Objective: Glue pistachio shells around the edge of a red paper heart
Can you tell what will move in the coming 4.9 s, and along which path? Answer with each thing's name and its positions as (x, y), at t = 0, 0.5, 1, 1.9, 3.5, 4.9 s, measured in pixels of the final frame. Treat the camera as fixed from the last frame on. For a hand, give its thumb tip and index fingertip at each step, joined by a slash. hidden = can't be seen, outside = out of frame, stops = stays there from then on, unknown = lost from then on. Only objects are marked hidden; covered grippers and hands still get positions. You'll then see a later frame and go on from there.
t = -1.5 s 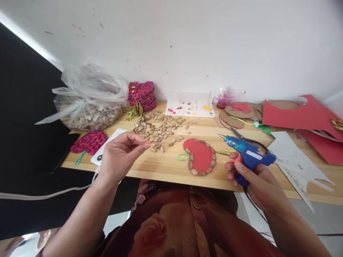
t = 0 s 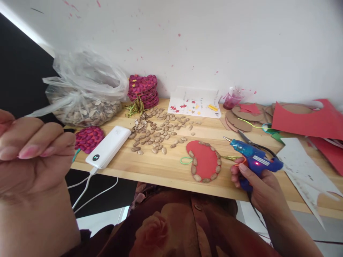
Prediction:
blue hot glue gun: (255, 158) (253, 158) (255, 159) (242, 163) (244, 163) hidden
right hand: (237, 164)/(237, 163) (236, 164)/(236, 164) (239, 165)/(236, 165) (227, 169)/(220, 171) (226, 168)/(223, 172) unknown

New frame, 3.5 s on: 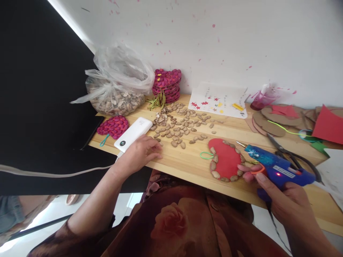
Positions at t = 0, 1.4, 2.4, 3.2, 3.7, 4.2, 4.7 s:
blue hot glue gun: (276, 170) hidden hidden hidden (281, 170) (284, 171) (286, 171)
left hand: (161, 156)/(159, 153) (125, 64)/(123, 66) unknown

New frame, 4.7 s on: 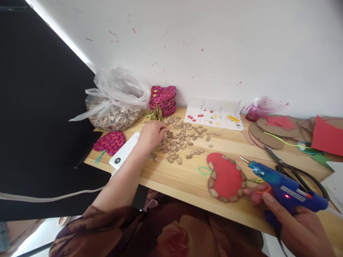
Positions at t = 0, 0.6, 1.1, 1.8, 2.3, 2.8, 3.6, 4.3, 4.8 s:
left hand: (166, 129)/(167, 132) (163, 129)/(168, 127) (162, 128)/(161, 132) (154, 148)/(157, 151) (168, 151)/(171, 151) (177, 155)/(177, 157) (182, 153)/(179, 154) (184, 155)/(185, 156) (187, 155)/(189, 157)

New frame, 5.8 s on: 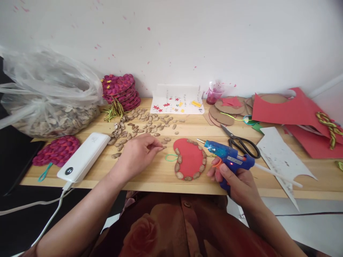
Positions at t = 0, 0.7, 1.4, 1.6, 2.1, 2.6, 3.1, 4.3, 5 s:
blue hot glue gun: (229, 158) (231, 181) (233, 184) (233, 184) (233, 183) (231, 182) (232, 183) (227, 185) (232, 166)
pistachio shell: (164, 146) (186, 163) (187, 166) (187, 167) (186, 167) (185, 167) (184, 164) (182, 163) (176, 141)
left hand: (160, 146)/(160, 148) (188, 167)/(183, 165) (187, 171)/(183, 166) (187, 170)/(183, 166) (187, 171)/(183, 167) (186, 171)/(182, 167) (184, 168)/(180, 166) (183, 167)/(179, 164) (177, 144)/(173, 144)
right hand: (220, 165)/(219, 179) (221, 189)/(215, 195) (223, 194)/(223, 210) (223, 194)/(223, 211) (222, 192)/(222, 210) (219, 192)/(221, 210) (219, 194)/(219, 206) (215, 195)/(218, 209) (224, 172)/(218, 180)

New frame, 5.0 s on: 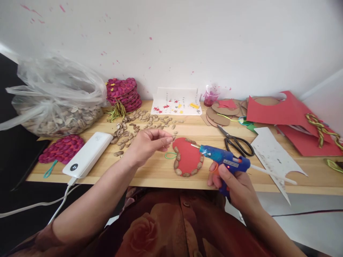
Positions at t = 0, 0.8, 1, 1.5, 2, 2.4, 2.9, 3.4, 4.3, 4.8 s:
blue hot glue gun: (225, 160) (223, 144) (222, 144) (222, 144) (222, 143) (222, 143) (221, 144) (222, 144) (227, 144) (228, 151)
pistachio shell: (174, 138) hidden hidden hidden (186, 130) (187, 130) (186, 131) (187, 138) stops
left hand: (175, 141)/(171, 141) (178, 137)/(180, 141) (178, 137)/(180, 141) (179, 138)/(180, 141) (176, 135)/(179, 138) (179, 137)/(181, 139) (179, 136)/(181, 141) (173, 138)/(183, 134) (172, 146)/(182, 138) (175, 153)/(182, 136)
right hand: (218, 165)/(213, 174) (223, 143)/(211, 153) (222, 144)/(211, 152) (221, 144)/(210, 152) (221, 145)/(211, 153) (220, 145)/(211, 151) (219, 145)/(209, 150) (220, 145)/(209, 151) (227, 144)/(215, 151) (225, 152)/(215, 157)

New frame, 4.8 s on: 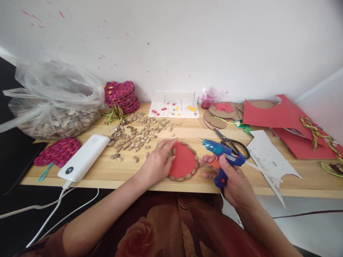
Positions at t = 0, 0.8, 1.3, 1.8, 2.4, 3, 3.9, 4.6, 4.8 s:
left hand: (172, 156)/(179, 138) (150, 140)/(152, 128) (140, 138)/(142, 131) (128, 129)/(130, 125) (145, 122)/(149, 123) (153, 121)/(153, 124) (152, 123)/(152, 124) (150, 120)/(152, 121) (152, 122)/(154, 123)
right hand: (220, 155)/(211, 160) (218, 161)/(213, 161) (224, 158)/(217, 165) (220, 150)/(213, 157) stops

